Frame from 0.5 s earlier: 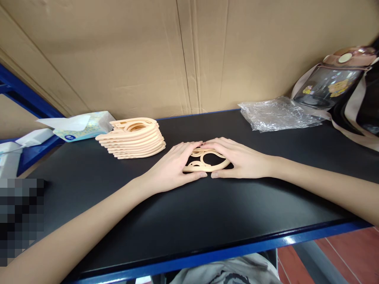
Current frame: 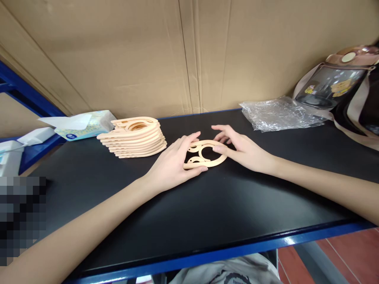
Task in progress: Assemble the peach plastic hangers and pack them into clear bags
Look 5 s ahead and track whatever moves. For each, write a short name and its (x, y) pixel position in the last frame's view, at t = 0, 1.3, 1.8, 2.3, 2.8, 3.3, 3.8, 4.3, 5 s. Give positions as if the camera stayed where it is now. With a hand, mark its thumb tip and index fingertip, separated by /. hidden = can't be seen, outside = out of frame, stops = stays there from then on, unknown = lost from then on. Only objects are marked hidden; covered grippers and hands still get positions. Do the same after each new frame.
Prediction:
peach folding hanger: (205, 154) (207, 157) (206, 158) (205, 156) (180, 129) (118, 101) (126, 122) (129, 124) (125, 123)
left hand: (206, 169)/(202, 134) (210, 176)/(209, 141) (209, 176)/(210, 142) (204, 171)/(206, 141) (185, 146)/(185, 103) (127, 118)/(121, 87) (134, 131)/(136, 113) (136, 134)/(138, 115) (185, 149)/(193, 122)
right hand: (214, 150)/(210, 131) (214, 153)/(209, 135) (214, 157)/(207, 137) (219, 135)/(212, 134) (218, 141)/(212, 135) (217, 144)/(211, 138) (216, 145)/(210, 141) stops

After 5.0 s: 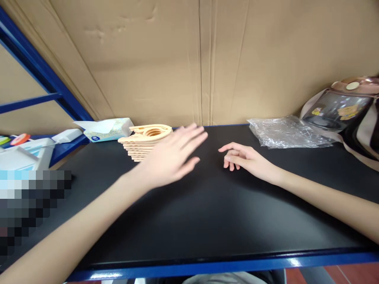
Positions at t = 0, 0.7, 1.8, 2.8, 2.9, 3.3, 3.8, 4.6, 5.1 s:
clear plastic bag: (288, 133) (288, 133) (288, 132) (254, 173) (254, 173) (251, 178) (249, 188) (251, 195) (250, 197)
left hand: (197, 158)/(207, 135) (209, 181)/(214, 162) (209, 181)/(212, 161) (197, 159)/(210, 151) (196, 158)/(209, 150) (200, 152)/(207, 149) (202, 154)/(203, 149) (199, 153)/(201, 151) (199, 153)/(202, 151)
right hand: (224, 157)/(219, 154) (230, 157)/(229, 155) (272, 144)/(267, 143) (231, 220)/(217, 211) (229, 223)/(216, 213) (225, 240)/(213, 225) (227, 278)/(209, 251) (226, 283)/(212, 263) (223, 282)/(218, 261)

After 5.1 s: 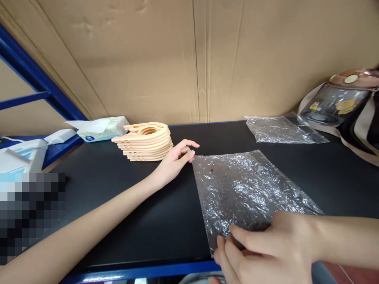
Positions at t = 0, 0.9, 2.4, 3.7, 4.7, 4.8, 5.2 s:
peach folding hanger: (143, 129) (143, 129) (143, 129) (147, 115) (243, 136) (257, 131) (260, 154)
clear plastic bag: (248, 195) (235, 181) (224, 179) (216, 179) stops
left hand: (196, 152)/(198, 149) (205, 191)/(207, 163) (200, 202)/(204, 145) (153, 132)/(146, 104) (200, 162)/(200, 136) (188, 156)/(195, 141) (168, 175)/(196, 157)
right hand: (220, 280)/(215, 259) (251, 164)/(269, 164) (259, 178)/(235, 162) (243, 141)/(236, 140) (246, 153)/(237, 120) (258, 145)/(249, 115) (265, 165)/(244, 135)

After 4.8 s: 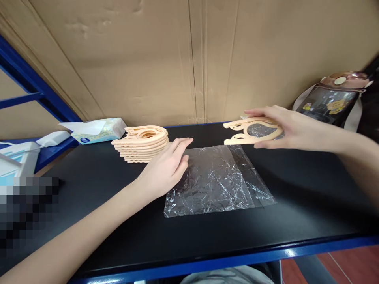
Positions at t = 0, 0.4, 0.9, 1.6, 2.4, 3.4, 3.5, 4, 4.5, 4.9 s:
peach folding hanger: (253, 131) (256, 153) (236, 157) (225, 159) (203, 161) (200, 162) (199, 162) (197, 161) (197, 156) (199, 153)
clear plastic bag: (214, 179) (216, 178) (217, 178) (218, 178) (220, 177) (218, 177) (218, 177) (215, 173) (216, 170) (216, 168)
left hand: (186, 157)/(193, 141) (166, 176)/(194, 158) (170, 176)/(194, 159) (172, 175)/(196, 161) (182, 171)/(197, 159) (198, 174)/(197, 157) (198, 173)/(197, 156) (195, 172)/(188, 169) (193, 173)/(184, 171) (194, 174)/(186, 168)
right hand: (254, 145)/(245, 115) (261, 164)/(241, 135) (240, 169)/(226, 138) (240, 163)/(227, 141) (226, 162)/(218, 143) (227, 163)/(219, 148) (226, 165)/(218, 149) stops

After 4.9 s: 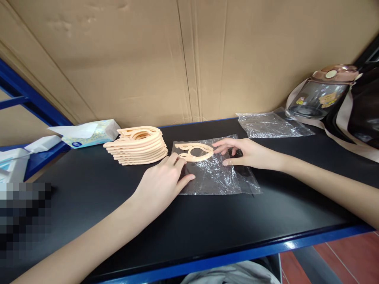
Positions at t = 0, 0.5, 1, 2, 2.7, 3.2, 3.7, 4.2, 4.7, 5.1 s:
peach folding hanger: (194, 152) (195, 158) (191, 161) stops
clear plastic bag: (211, 167) (216, 172) (211, 179) stops
peach folding hanger: (135, 136) (135, 136) (135, 136) (135, 136) (150, 131) (205, 163) (203, 162) (212, 165) (261, 152) (243, 173)
left hand: (190, 174)/(182, 168) (200, 179)/(190, 180) (181, 150)/(177, 136) (130, 143)/(130, 123) (151, 146)/(145, 113) (201, 186)/(201, 147) (200, 180)/(200, 144) (210, 188)/(205, 142) (170, 204)/(193, 158) (173, 204)/(190, 164)
right hand: (223, 165)/(211, 148) (224, 164)/(212, 146) (224, 163)/(212, 146) (227, 149)/(219, 141) (228, 142)/(222, 137) (218, 161)/(228, 169) (217, 168)/(214, 154) (217, 181)/(208, 146) (267, 159)/(248, 142) (255, 187)/(231, 166)

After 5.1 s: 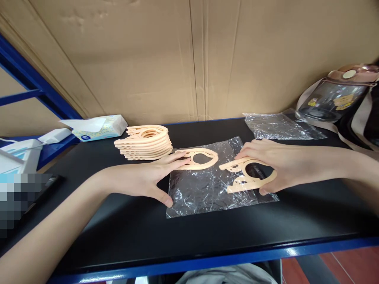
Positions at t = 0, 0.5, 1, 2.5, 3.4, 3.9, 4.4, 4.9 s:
peach folding hanger: (249, 174) (239, 175) (239, 177) (199, 186) stops
peach folding hanger: (143, 132) (143, 132) (143, 132) (143, 132) (143, 132) (143, 135) (182, 140) (215, 171)
left hand: (176, 200)/(195, 162) (177, 202)/(194, 162) (178, 203)/(193, 162) (186, 210)/(192, 157) (150, 133)/(147, 102) (145, 143)/(144, 127) (186, 160)/(176, 126) (219, 191)/(205, 152)
right hand: (260, 189)/(236, 166) (248, 193)/(228, 170) (262, 191)/(238, 167) (224, 189)/(247, 181) (234, 156)/(253, 163) (234, 147)/(252, 155) (228, 157)/(225, 141) (218, 193)/(211, 148)

